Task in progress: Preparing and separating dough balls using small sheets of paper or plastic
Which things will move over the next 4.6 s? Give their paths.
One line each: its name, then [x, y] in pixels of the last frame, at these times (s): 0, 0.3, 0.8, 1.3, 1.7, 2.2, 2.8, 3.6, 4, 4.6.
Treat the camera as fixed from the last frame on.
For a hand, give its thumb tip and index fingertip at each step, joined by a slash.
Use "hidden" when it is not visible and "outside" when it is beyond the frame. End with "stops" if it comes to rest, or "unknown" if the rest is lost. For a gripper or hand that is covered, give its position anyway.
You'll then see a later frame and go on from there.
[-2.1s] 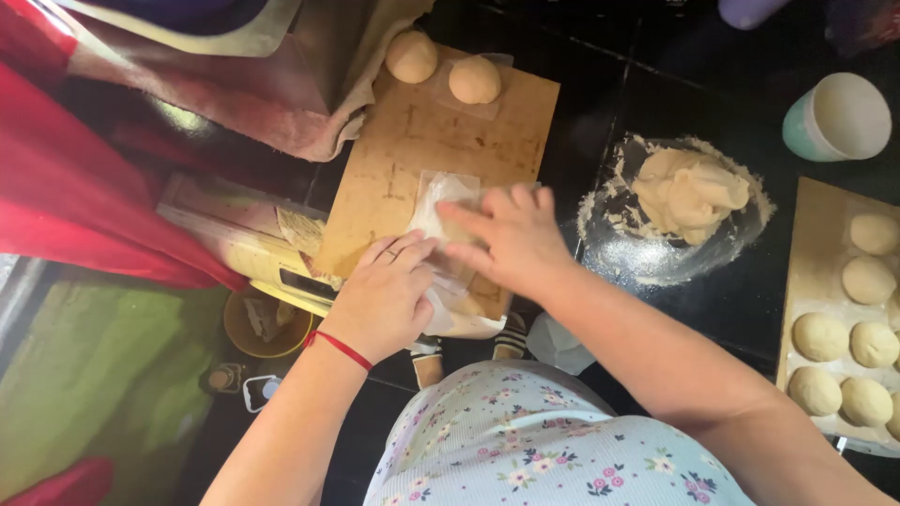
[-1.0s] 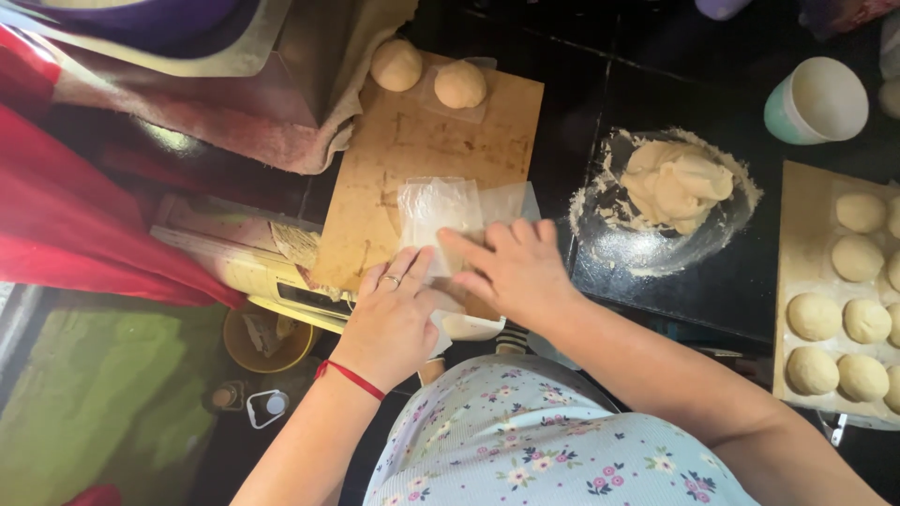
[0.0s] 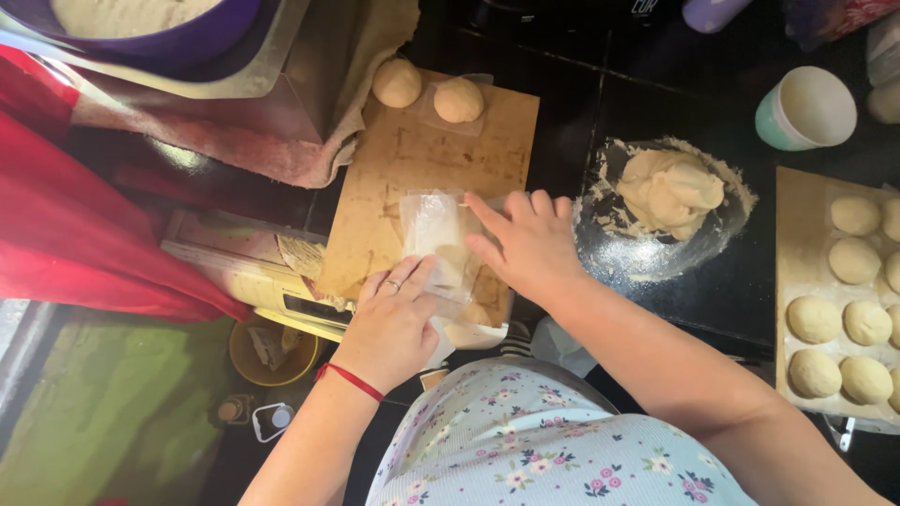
translucent plastic square: [442, 306] [447, 307] [484, 268] [500, 272] [479, 267] [522, 239] [523, 228] [512, 196] [468, 229] [470, 240]
left hand: [428, 326]/[429, 312] [441, 321]/[436, 320] [457, 255]/[463, 257] [482, 271]/[492, 264] [446, 234]/[448, 234] [470, 219]/[471, 223] [477, 212]/[478, 217] [472, 200]/[464, 193] [443, 204]/[437, 204] [456, 150]/[443, 133]
right hand: [469, 241]/[470, 200] [517, 243]/[503, 209] [597, 275]/[589, 243] [592, 273]/[583, 243] [588, 280]/[576, 252] [544, 287]/[533, 284] [550, 274]/[548, 277] [663, 247]/[658, 225] [678, 223]/[685, 191] [705, 217]/[723, 181]

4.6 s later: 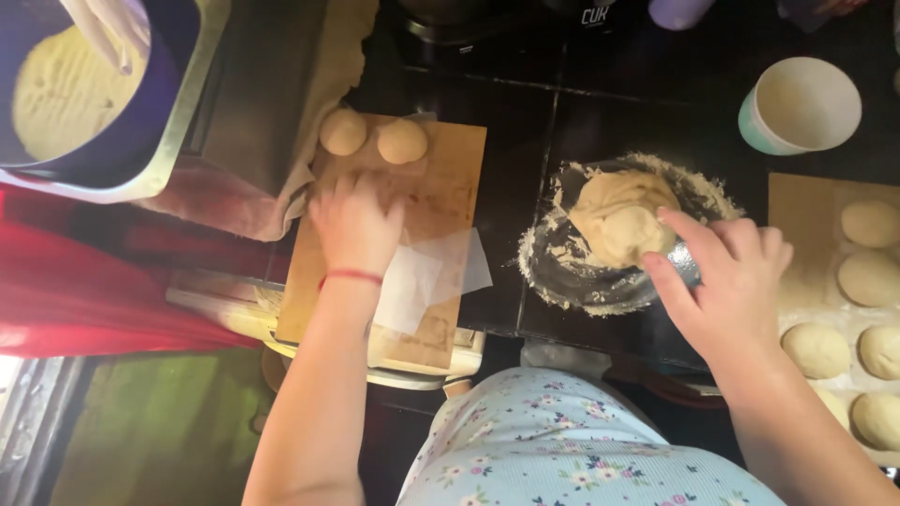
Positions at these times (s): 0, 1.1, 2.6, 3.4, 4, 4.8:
round dough ball: [402, 141] [543, 166] [633, 203] [654, 227] [637, 227] [615, 227]
translucent plastic square: [401, 149] [534, 176] [758, 215] [721, 302] [448, 278] [393, 287]
left hand: [395, 199]/[384, 182] [516, 124]/[520, 133] [617, 201]/[620, 197] [666, 226]/[653, 211] [405, 278]/[398, 270] [419, 376]/[398, 316]
right hand: [649, 257]/[668, 216] [633, 257]/[673, 193] [840, 206]/[895, 163] [787, 270]/[818, 210] [538, 262]/[524, 216] [423, 311]/[392, 293]

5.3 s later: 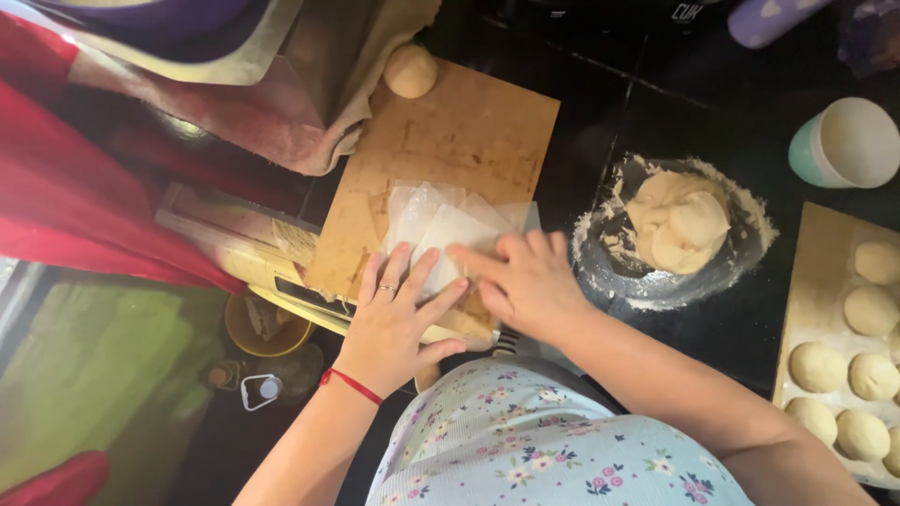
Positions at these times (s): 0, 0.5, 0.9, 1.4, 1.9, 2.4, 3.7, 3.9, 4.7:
round dough ball: [411, 72] [411, 72] [411, 72] [411, 72] [411, 72] [411, 72] [463, 125] [538, 168] [763, 227]
translucent plastic square: hidden hidden hidden hidden hidden hidden [443, 123] [520, 160] [711, 242]
left hand: [470, 349]/[466, 281] [467, 351]/[471, 284] [466, 350]/[471, 284] [466, 351]/[471, 285] [461, 359]/[458, 300] [457, 356]/[459, 298] [406, 250]/[419, 239] [482, 234]/[475, 215] [674, 221]/[668, 235]
right hand: [480, 283]/[452, 249] [492, 284]/[471, 242] [487, 283]/[469, 238] [525, 278]/[517, 232] [484, 301]/[466, 264] [474, 285]/[449, 270] [477, 124]/[484, 118] [555, 174]/[565, 163] [797, 233]/[784, 244]

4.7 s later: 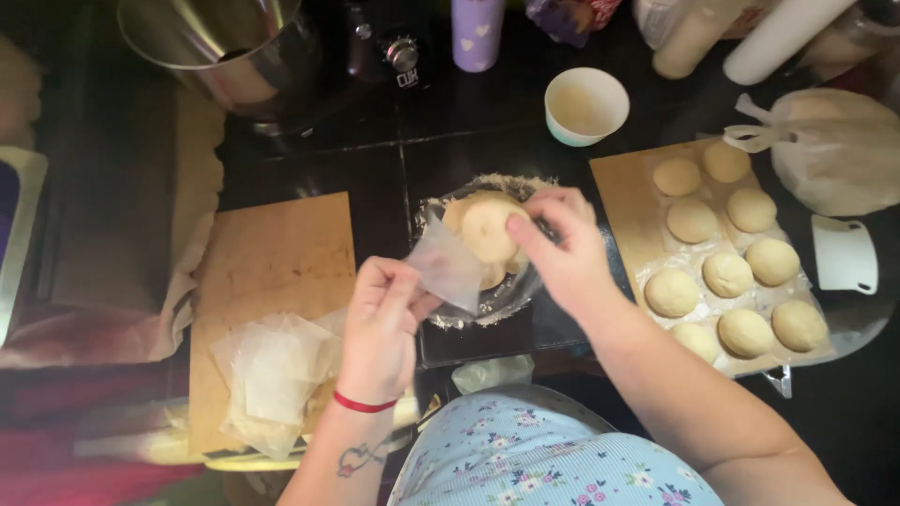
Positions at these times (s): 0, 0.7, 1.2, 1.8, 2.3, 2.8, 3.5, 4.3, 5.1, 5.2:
translucent plastic square: [446, 264] [329, 335] hidden hidden hidden hidden hidden hidden hidden hidden
round dough ball: [671, 292] [671, 292] [671, 292] [647, 268] [609, 249] [475, 250] hidden hidden hidden hidden
translucent plastic square: hidden hidden hidden [652, 262] [569, 277] [398, 333] [307, 345] [261, 367] stops
left hand: [404, 265]/[408, 278] [291, 351]/[287, 356] unknown
right hand: [512, 221]/[519, 230] [508, 227]/[505, 207] [745, 265]/[744, 256] [663, 282]/[664, 268] [648, 237]/[649, 230] [501, 271]/[482, 249] [440, 295]/[435, 286] [303, 386]/[275, 369] [303, 393]/[275, 367] [306, 386]/[280, 364]

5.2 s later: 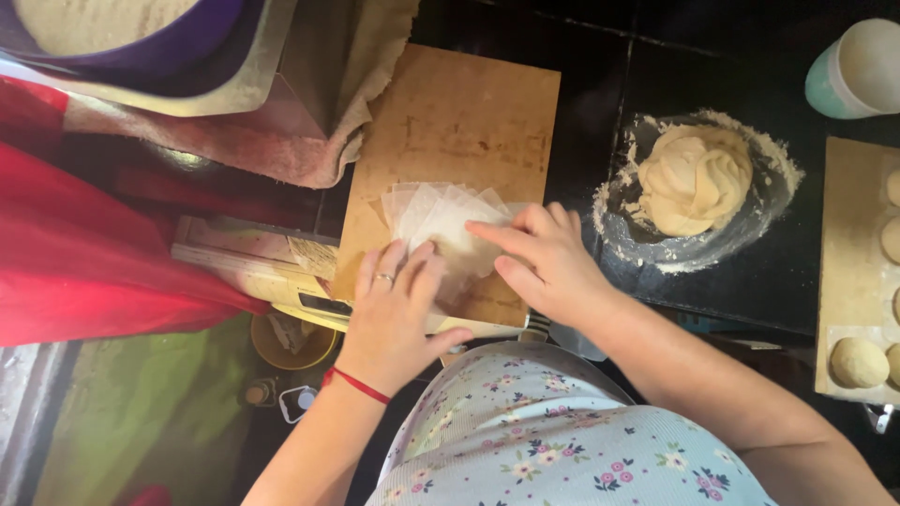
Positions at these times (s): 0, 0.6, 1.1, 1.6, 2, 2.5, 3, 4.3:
round dough ball: [858, 363] [858, 363] [858, 363] [858, 363] [858, 363] [858, 363] [858, 363] [827, 265]
left hand: [471, 338]/[448, 262] [457, 325]/[440, 253] [472, 344]/[467, 271] [467, 344]/[470, 271] [464, 345]/[469, 271] [467, 342]/[469, 270] [471, 319]/[459, 261] [815, 269]/[800, 270]
right hand: [495, 267]/[469, 235] [484, 290]/[460, 262] [480, 289]/[456, 248] [506, 277]/[487, 235] [484, 283]/[463, 244] [539, 248]/[531, 202] [708, 232]/[717, 193] [877, 284]/[890, 260]

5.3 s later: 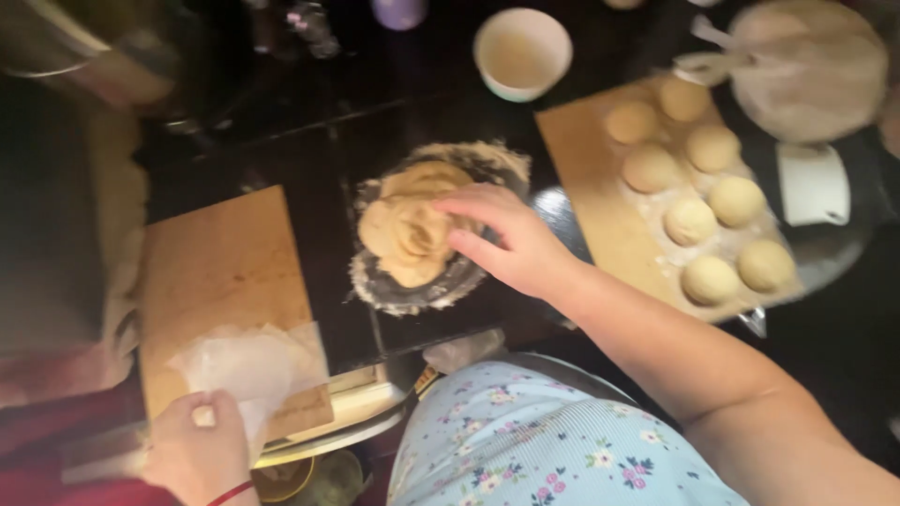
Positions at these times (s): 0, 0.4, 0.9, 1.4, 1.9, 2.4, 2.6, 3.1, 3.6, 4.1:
round dough ball: [709, 280] [704, 278] [575, 285] [492, 213] [422, 229] hidden hidden hidden hidden hidden
translucent plastic square: hidden hidden [560, 291] [367, 312] [253, 378] hidden hidden hidden hidden hidden
round dough ball: [689, 221] [689, 221] [689, 221] [689, 221] [689, 221] [679, 221] [626, 253] [482, 281] [419, 240] hidden
translucent plastic square: hidden hidden hidden hidden hidden hidden [618, 256] [459, 308] [290, 356] hidden
right hand: [450, 242]/[437, 215] [675, 280]/[695, 261] [594, 304]/[592, 274] [497, 230]/[493, 201] [434, 237]/[427, 231] [668, 238]/[681, 214] [621, 265]/[630, 242] [487, 285]/[484, 255] [400, 289]/[397, 239] [563, 181]/[566, 182]

